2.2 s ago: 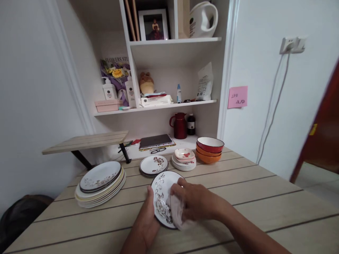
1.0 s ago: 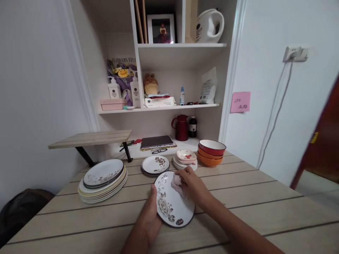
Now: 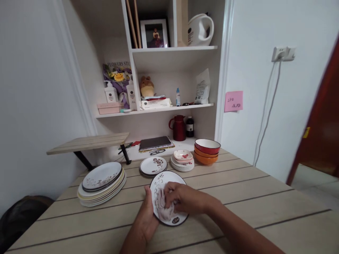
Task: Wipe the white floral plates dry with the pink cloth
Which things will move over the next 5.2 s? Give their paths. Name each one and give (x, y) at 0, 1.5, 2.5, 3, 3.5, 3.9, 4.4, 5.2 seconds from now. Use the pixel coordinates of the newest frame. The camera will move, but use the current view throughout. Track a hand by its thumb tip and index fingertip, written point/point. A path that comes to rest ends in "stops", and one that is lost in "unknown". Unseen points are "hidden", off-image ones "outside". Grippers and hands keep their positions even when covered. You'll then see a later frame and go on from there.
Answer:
pink cloth: (165, 205) (157, 192) (159, 182) (168, 187) (169, 201) (172, 177) (161, 209) (162, 200)
right hand: (178, 212)/(166, 211) (165, 211)/(154, 200) (163, 191)/(158, 185) (174, 196)/(167, 193) (177, 206)/(168, 205) (174, 180)/(169, 179) (169, 210)/(161, 208) (169, 201)/(164, 200)

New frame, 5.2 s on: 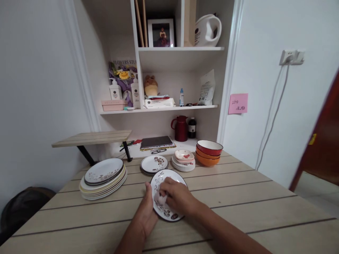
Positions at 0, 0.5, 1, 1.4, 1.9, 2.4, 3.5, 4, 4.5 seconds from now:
pink cloth: (162, 198) (167, 174) (162, 200) (181, 195) (162, 178) (175, 204) (173, 197) (160, 177) (173, 203)
right hand: (168, 199)/(163, 197) (172, 178)/(170, 174) (164, 213)/(159, 206) (182, 197)/(180, 192) (165, 184)/(162, 178) (179, 209)/(174, 204) (179, 202)/(174, 196) (164, 187)/(160, 179) (179, 209)/(173, 202)

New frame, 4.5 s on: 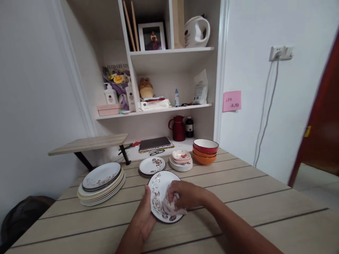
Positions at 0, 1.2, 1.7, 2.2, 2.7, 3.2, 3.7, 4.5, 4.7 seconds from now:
pink cloth: (171, 204) (173, 192) (156, 182) (171, 182) (157, 203) (172, 179) (155, 192) (154, 180) (160, 199)
right hand: (177, 210)/(171, 203) (177, 201)/(173, 194) (160, 191)/(158, 185) (175, 187)/(174, 183) (160, 205)/(156, 200) (176, 184)/(174, 181) (160, 195)/(156, 191) (157, 200)/(153, 189) (166, 214)/(162, 203)

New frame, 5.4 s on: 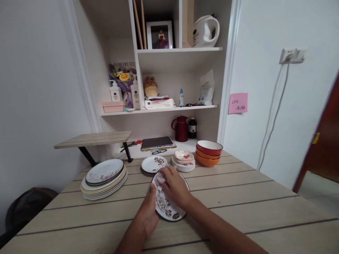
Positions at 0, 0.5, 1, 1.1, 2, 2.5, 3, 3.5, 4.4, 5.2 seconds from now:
pink cloth: (160, 179) (171, 200) (160, 178) (157, 184) (167, 218) (166, 179) (167, 174) (160, 199) (158, 193) (168, 176)
right hand: (163, 184)/(159, 175) (179, 206)/(173, 201) (165, 185)/(160, 181) (162, 192)/(157, 188) (170, 224)/(162, 214) (171, 180)/(166, 178) (169, 183)/(166, 175) (165, 217)/(160, 206) (160, 204)/(156, 200) (170, 179)/(168, 176)

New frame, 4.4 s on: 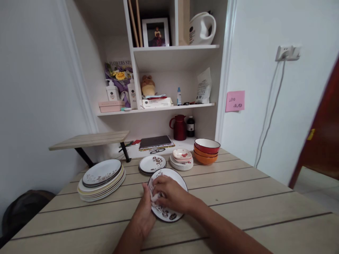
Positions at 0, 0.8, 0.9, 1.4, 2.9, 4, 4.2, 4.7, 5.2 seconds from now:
pink cloth: (156, 193) (166, 175) (160, 176) (162, 186) (165, 206) (156, 201) (159, 176) (178, 183) (161, 190)
right hand: (158, 204)/(153, 200) (168, 179)/(166, 176) (163, 183)/(160, 178) (170, 193)/(163, 189) (169, 215)/(162, 208) (160, 207)/(155, 200) (160, 184)/(159, 180) (179, 189)/(177, 184) (165, 191)/(156, 186)

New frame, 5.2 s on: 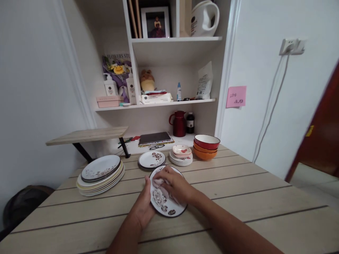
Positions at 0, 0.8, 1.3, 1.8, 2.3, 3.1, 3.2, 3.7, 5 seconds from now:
pink cloth: (160, 185) (162, 177) (180, 194) (158, 177) (172, 184) (171, 174) (176, 181) (156, 183) (179, 201)
right hand: (165, 186)/(155, 180) (166, 178)/(159, 177) (184, 193)/(178, 191) (161, 180)/(159, 175) (172, 183)/(169, 176) (178, 180)/(171, 174) (183, 186)/(176, 181) (162, 190)/(155, 182) (183, 206)/(173, 197)

